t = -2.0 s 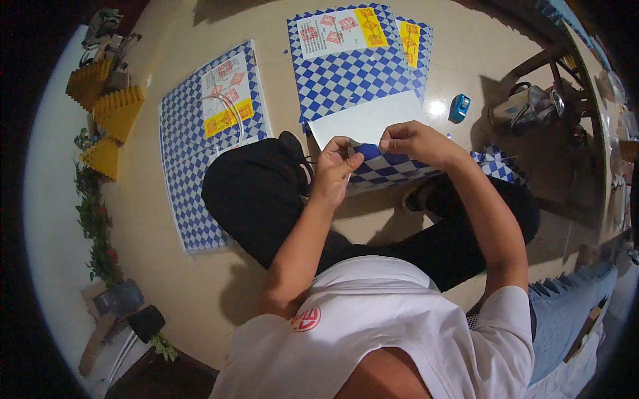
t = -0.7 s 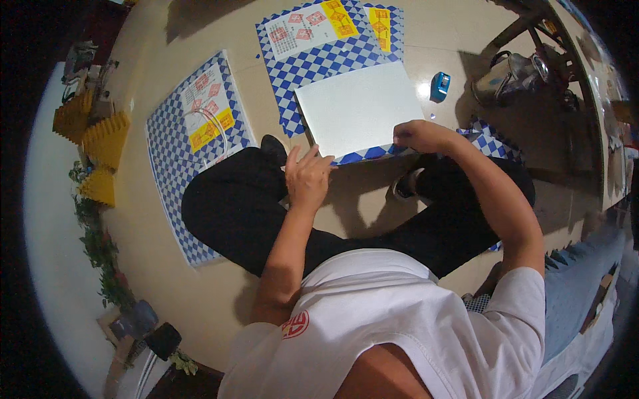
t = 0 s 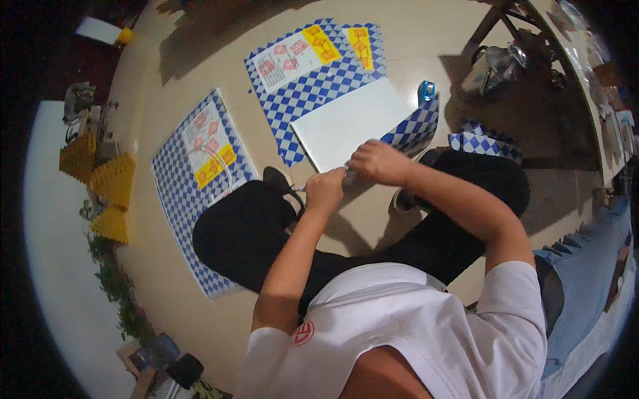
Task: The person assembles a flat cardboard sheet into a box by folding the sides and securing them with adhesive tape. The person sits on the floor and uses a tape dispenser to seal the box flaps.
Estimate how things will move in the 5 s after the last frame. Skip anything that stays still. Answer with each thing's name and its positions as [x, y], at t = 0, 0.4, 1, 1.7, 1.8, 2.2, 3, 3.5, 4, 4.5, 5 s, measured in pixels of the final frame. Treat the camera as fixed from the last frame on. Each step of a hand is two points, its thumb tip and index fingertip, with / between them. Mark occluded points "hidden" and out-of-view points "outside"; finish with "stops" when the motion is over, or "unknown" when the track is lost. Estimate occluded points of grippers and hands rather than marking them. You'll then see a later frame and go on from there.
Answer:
blue-and-white checkered cardboard sheet with white backing: [361, 135] [351, 129] [352, 118] [400, 139] [402, 138] [378, 137] [370, 156] [371, 156] [371, 157] [373, 160] [379, 141]
left hand: [340, 177]/[344, 171] [318, 168]/[322, 166] [277, 160]/[276, 155] [321, 163]/[313, 158] [316, 164]/[310, 159] [310, 162]/[302, 153] [312, 172]/[301, 152] [294, 176]/[292, 164] [328, 183]/[321, 157] [323, 178]/[321, 164] [319, 180]/[317, 175]
right hand: [358, 172]/[355, 166] [391, 143]/[387, 138] [415, 71]/[414, 72] [327, 164]/[335, 161] [324, 161]/[331, 161] [319, 148]/[323, 151] [308, 160]/[313, 164] [341, 152]/[349, 151] [363, 148]/[371, 147] [359, 151]/[362, 147] [373, 156]/[354, 142]

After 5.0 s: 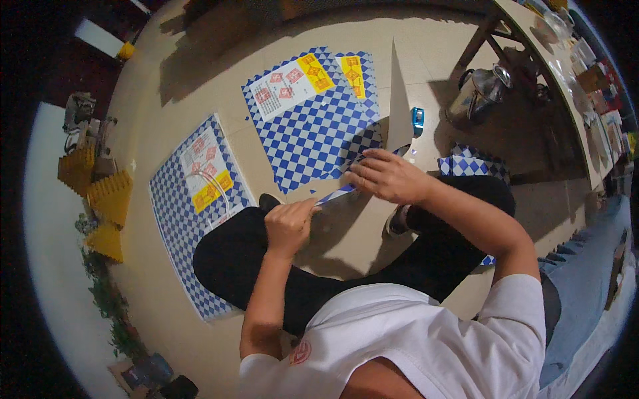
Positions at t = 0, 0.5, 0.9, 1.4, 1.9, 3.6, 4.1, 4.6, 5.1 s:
blue-and-white checkered cardboard sheet with white backing: [371, 170] [355, 179] [349, 183] [356, 182] [343, 182] [365, 183] [368, 189] stops
left hand: [316, 207]/[314, 202] [275, 193]/[277, 187] [313, 195]/[320, 172] [338, 190]/[344, 171] [327, 182]/[329, 177] [355, 188]/[352, 183] [357, 191]/[355, 188] [354, 191]/[354, 186] [343, 197]/[342, 193]
right hand: [366, 184]/[348, 171] [394, 153]/[395, 147] [383, 166]/[386, 160] [376, 169]/[379, 165] [362, 182]/[356, 173] [374, 183]/[359, 166] [373, 182]/[363, 170] [371, 179]/[360, 169] [385, 175]/[375, 163]

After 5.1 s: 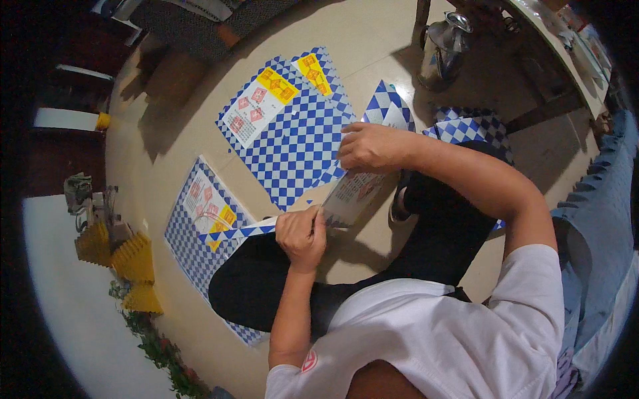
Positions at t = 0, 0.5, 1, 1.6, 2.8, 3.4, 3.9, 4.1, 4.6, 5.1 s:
blue-and-white checkered cardboard sheet with white backing: [344, 195] [342, 194] [340, 194] [336, 192] [320, 238] [372, 233] [351, 207] [346, 203] [309, 194] [289, 213]
left hand: [320, 211]/[317, 207] [309, 221]/[305, 219] [291, 235]/[287, 233] [279, 250]/[276, 250] [281, 258]/[277, 252] [340, 266]/[342, 254] [350, 240]/[355, 225] [338, 229]/[340, 218] [330, 201]/[318, 199] [333, 192]/[319, 186]
right hand: [358, 174]/[345, 165] [366, 145]/[358, 140] [370, 127]/[364, 124] [370, 104]/[364, 102] [389, 94]/[383, 84] [341, 81]/[314, 69] [350, 181]/[314, 134] [350, 170]/[313, 134] [356, 182]/[324, 171] [360, 182]/[339, 167]

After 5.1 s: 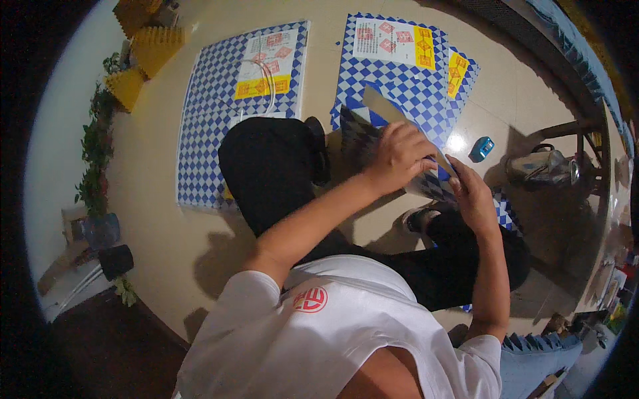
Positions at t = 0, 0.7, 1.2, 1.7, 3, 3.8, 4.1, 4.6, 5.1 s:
blue-and-white checkered cardboard sheet with white backing: [377, 142] [414, 145] [415, 157] [413, 161] [386, 166] [389, 165] [384, 165] [377, 168] [389, 168]
left hand: [433, 168]/[432, 154] [424, 184]/[433, 169] [418, 188]/[423, 178] [416, 191]/[431, 174] [422, 189]/[420, 183] [376, 168]/[372, 153] [335, 143]/[331, 136] [428, 194]/[424, 181] [430, 192]/[431, 182]
right hand: [451, 183]/[449, 158] [460, 168]/[457, 151] [453, 180]/[444, 161] [449, 190]/[439, 168] [447, 211]/[441, 189] [450, 196]/[453, 191] [452, 192]/[456, 191] [446, 194]/[454, 186] [453, 208]/[452, 184]

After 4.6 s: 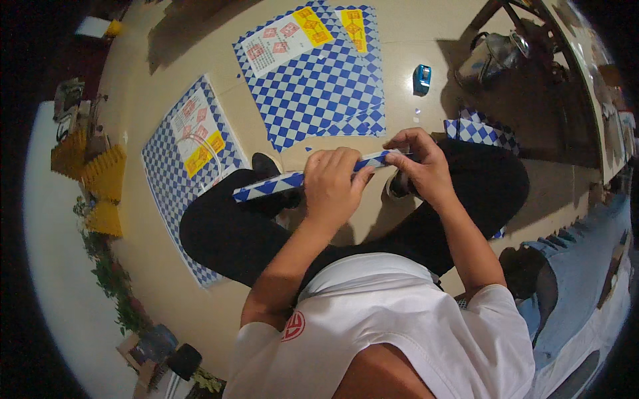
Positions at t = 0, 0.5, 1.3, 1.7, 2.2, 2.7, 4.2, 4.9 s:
blue-and-white checkered cardboard sheet with white backing: [308, 178] [314, 173] [315, 174] [310, 174] [312, 176] [303, 166] [291, 146] [298, 128]
left hand: [369, 170]/[358, 161] [370, 167]/[366, 157] [380, 184]/[376, 171] [381, 181]/[376, 170] [382, 171]/[380, 157] [373, 165]/[395, 145] [360, 150]/[366, 133] [358, 156]/[364, 138]
right hand: [390, 157]/[394, 144] [405, 166]/[389, 144] [398, 171]/[400, 164] [405, 166]/[404, 166] [403, 164]/[405, 164] [406, 150]/[404, 151] [381, 136]/[379, 136] [414, 93]/[418, 92]

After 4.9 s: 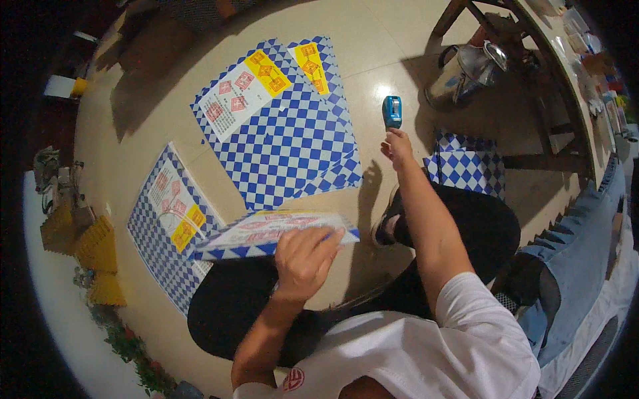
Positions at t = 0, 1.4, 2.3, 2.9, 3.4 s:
blue-and-white checkered cardboard sheet with white backing: [272, 234] [277, 215] [267, 228] [261, 243] [264, 239]
small piece of clear tape: hidden hidden [362, 125] [347, 203] [348, 208]
left hand: [338, 248]/[341, 233] [337, 247]/[334, 235] [336, 236]/[334, 218] [334, 224]/[332, 209] [337, 225]/[334, 209]
right hand: [387, 132]/[390, 128] [399, 128]/[396, 130] [364, 128]/[368, 130] [351, 207]/[359, 201] [351, 211]/[358, 201]

